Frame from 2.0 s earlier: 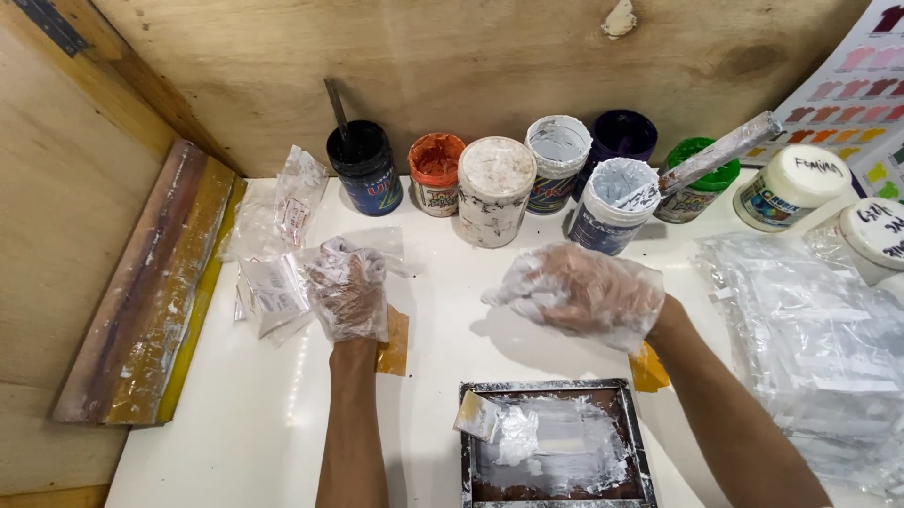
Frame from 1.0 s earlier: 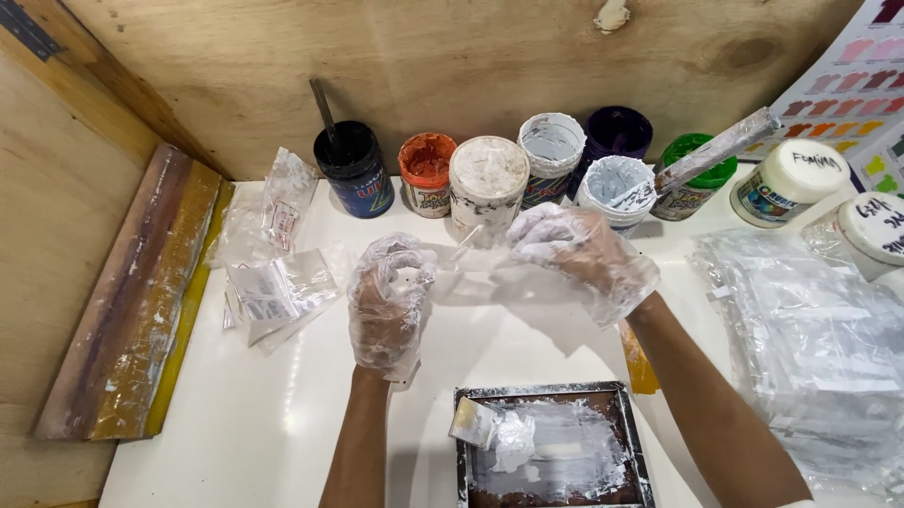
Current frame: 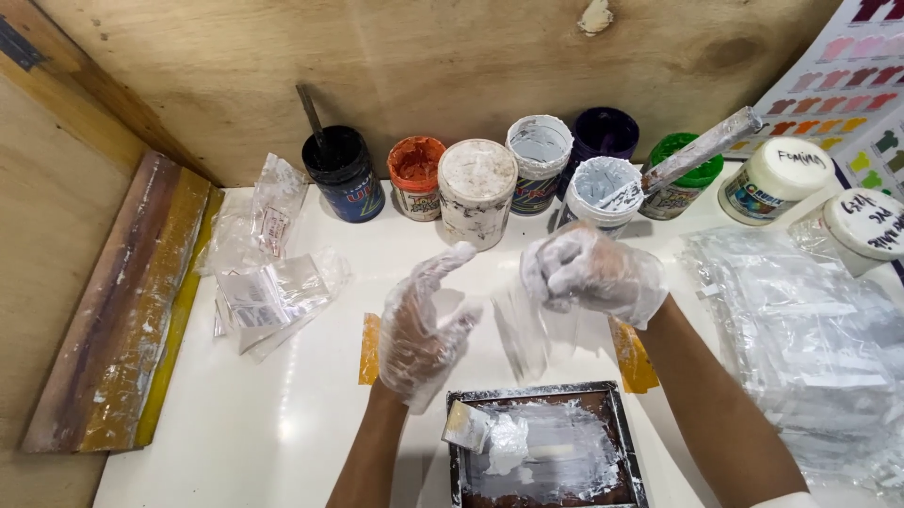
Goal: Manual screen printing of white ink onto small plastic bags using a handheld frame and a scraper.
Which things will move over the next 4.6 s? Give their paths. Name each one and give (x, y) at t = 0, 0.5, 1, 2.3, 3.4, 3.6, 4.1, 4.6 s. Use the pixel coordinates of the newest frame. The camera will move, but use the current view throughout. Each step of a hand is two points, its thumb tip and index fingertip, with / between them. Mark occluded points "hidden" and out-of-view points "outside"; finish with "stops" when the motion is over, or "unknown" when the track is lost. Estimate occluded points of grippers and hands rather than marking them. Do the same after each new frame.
clear plastic bag: (525, 325) (526, 328) (487, 299) (510, 304) (473, 323) (483, 337) (500, 345) (505, 343)
left hand: (483, 305)/(468, 253) (506, 312)/(488, 259) (468, 285)/(432, 246) (484, 301)/(435, 234) (408, 320)/(394, 288) (410, 333)/(405, 303) (402, 338)/(392, 324) (408, 345)/(393, 306)
right hand: (541, 295)/(562, 296) (513, 293)/(513, 283) (522, 225)/(494, 199) (516, 258)/(486, 223) (536, 312)/(528, 302) (552, 319)/(537, 305) (565, 305)/(555, 291) (583, 317)/(578, 293)

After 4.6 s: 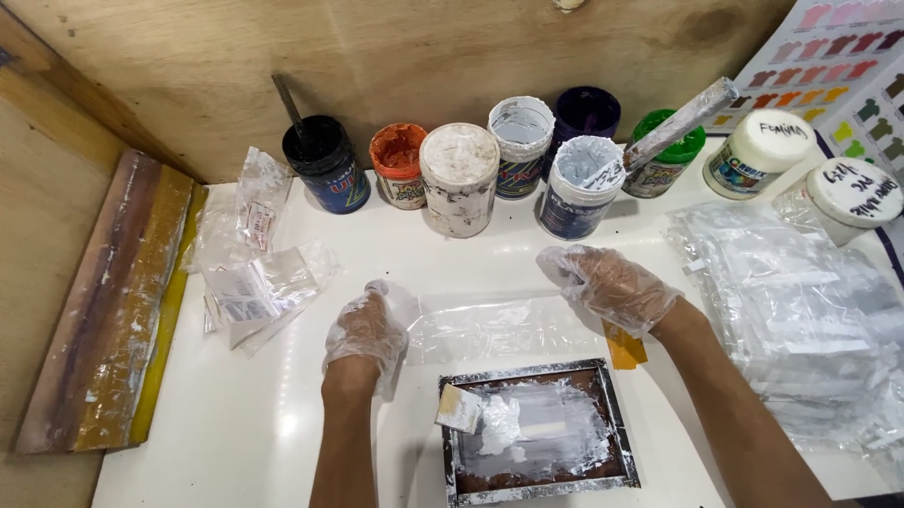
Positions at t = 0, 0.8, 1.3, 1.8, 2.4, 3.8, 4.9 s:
clear plastic bag: (494, 329) (493, 326) (478, 330) (476, 326) (484, 312) hidden (460, 340)
small black screen printing frame: (534, 430) (534, 430) (534, 430) (535, 434) (527, 416) (500, 308) (411, 317)
small ink-covered scraper: (458, 408) (458, 408) (458, 408) (458, 408) (464, 358) (496, 230) (515, 206)
left hand: (399, 335)/(383, 297) (404, 309)/(373, 288) (394, 285)/(392, 271) (396, 275)/(389, 266) (403, 268)/(404, 254) (424, 290)/(435, 290) (310, 255)/(282, 251)
right hand: (570, 299)/(564, 276) (597, 294)/(573, 253) (559, 324)/(542, 296) (525, 380)/(508, 380) (513, 358)/(506, 347) (567, 239)/(550, 235) (531, 189)/(523, 195)

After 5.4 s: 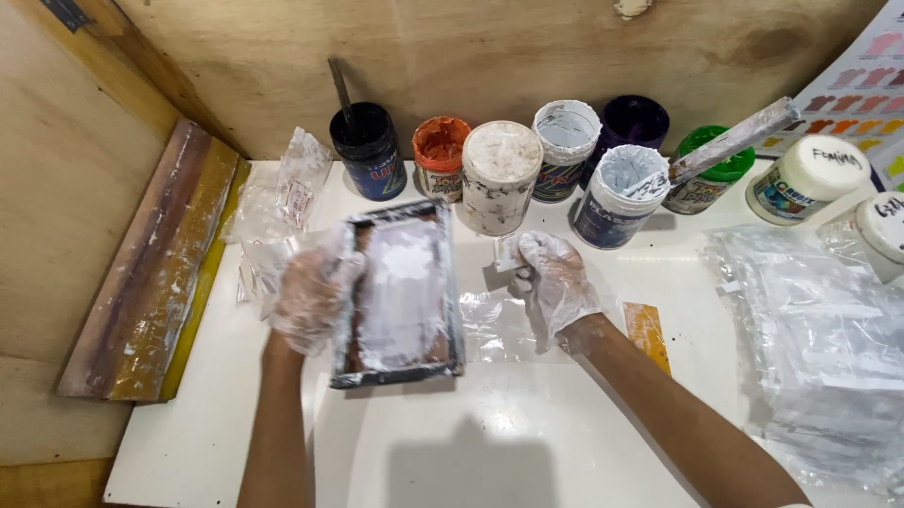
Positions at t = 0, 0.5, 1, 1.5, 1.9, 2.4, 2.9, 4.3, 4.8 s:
small black screen printing frame: (400, 294) (422, 331) (419, 331) (420, 330) (420, 332) stops
small ink-covered scraper: (508, 253) (513, 261) (512, 264) (509, 265) (488, 284) (428, 272) (413, 282) (401, 375) (425, 298)
left hand: (367, 254)/(348, 238) (399, 290)/(369, 277) (400, 302)/(372, 283) (379, 298)/(360, 284) (393, 300)/(369, 264) (368, 281)/(346, 261) (362, 271)/(357, 262) (383, 289)/(372, 262) (386, 282)/(364, 273)
right hand: (515, 244)/(517, 241) (523, 249)/(526, 247) (522, 253)/(525, 249) (519, 253)/(519, 252) (502, 304)/(501, 280) (428, 276)/(426, 280) (414, 301)/(420, 308) (420, 374)/(411, 382) (438, 288)/(437, 291)

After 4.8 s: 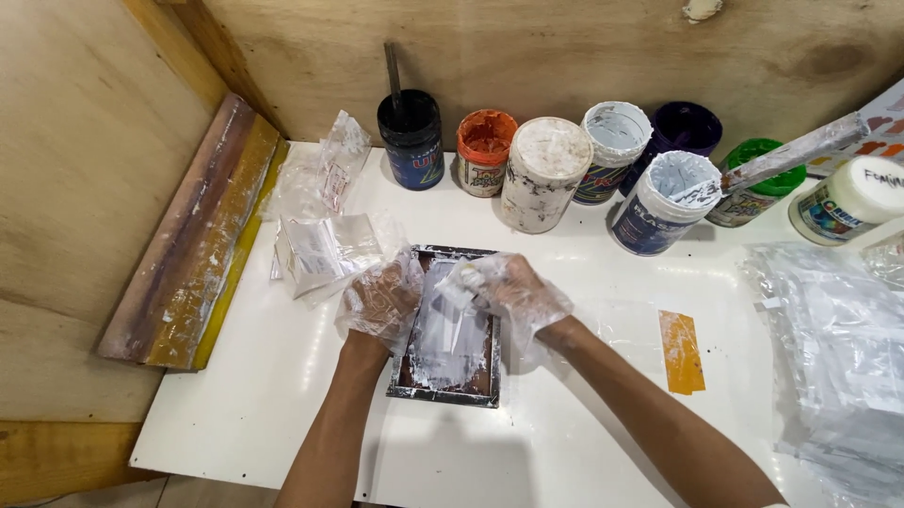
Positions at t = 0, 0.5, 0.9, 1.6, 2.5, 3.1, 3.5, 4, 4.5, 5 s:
small black screen printing frame: (449, 326) (450, 326) (454, 323) (454, 326) (436, 314) (367, 283) (371, 287) (434, 314) (489, 324) (485, 325)
small ink-covered scraper: (458, 286) (470, 273) (457, 274) (453, 363) (534, 260) (529, 264) (513, 279) (559, 249) (554, 250) (539, 257)
left hand: (414, 270)/(393, 259) (400, 256)/(377, 253) (416, 275)/(410, 272) (393, 270)/(389, 273) (379, 253)/(360, 247) (344, 244)/(327, 236) (345, 249)/(333, 246) (420, 252)/(402, 245) (448, 273)/(447, 276) (437, 281)/(438, 295)
right hand: (472, 278)/(469, 281) (494, 266)/(483, 271) (477, 282)/(475, 272) (475, 372)/(457, 358) (547, 253)/(540, 252) (541, 259)/(538, 255) (516, 262)/(512, 265) (569, 239)/(569, 243) (568, 238)/(566, 239) (545, 251)/(543, 266)

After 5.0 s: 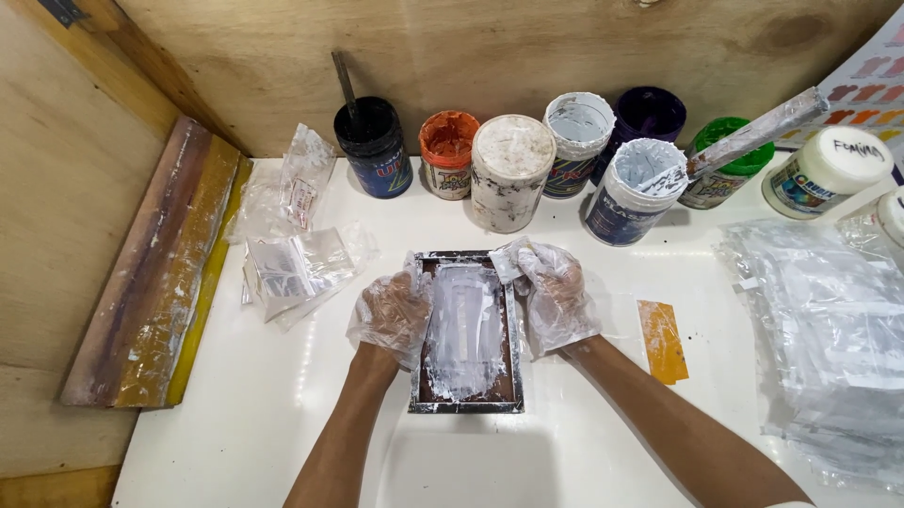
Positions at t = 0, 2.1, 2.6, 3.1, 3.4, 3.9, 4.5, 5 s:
small black screen printing frame: (465, 332) (469, 333) (464, 332) (466, 330) (468, 326) (464, 323) (356, 283) (401, 300)
small ink-covered scraper: (507, 262) (457, 296) (458, 376) (489, 286) (509, 267) (534, 255) (527, 259) (562, 255)
left hand: (412, 291)/(415, 305) (406, 285)/(406, 269) (393, 286)/(381, 287) (429, 293)/(412, 285) (422, 288)/(408, 279) (411, 282)/(399, 273) (337, 257)/(323, 257) (377, 261)/(360, 257)
right hand: (512, 256)/(511, 271) (467, 313)/(463, 310) (491, 382)/(466, 379) (477, 275)/(482, 275) (505, 241)/(507, 242) (536, 234)/(534, 239) (538, 245)/(535, 248) (574, 235)/(572, 245)

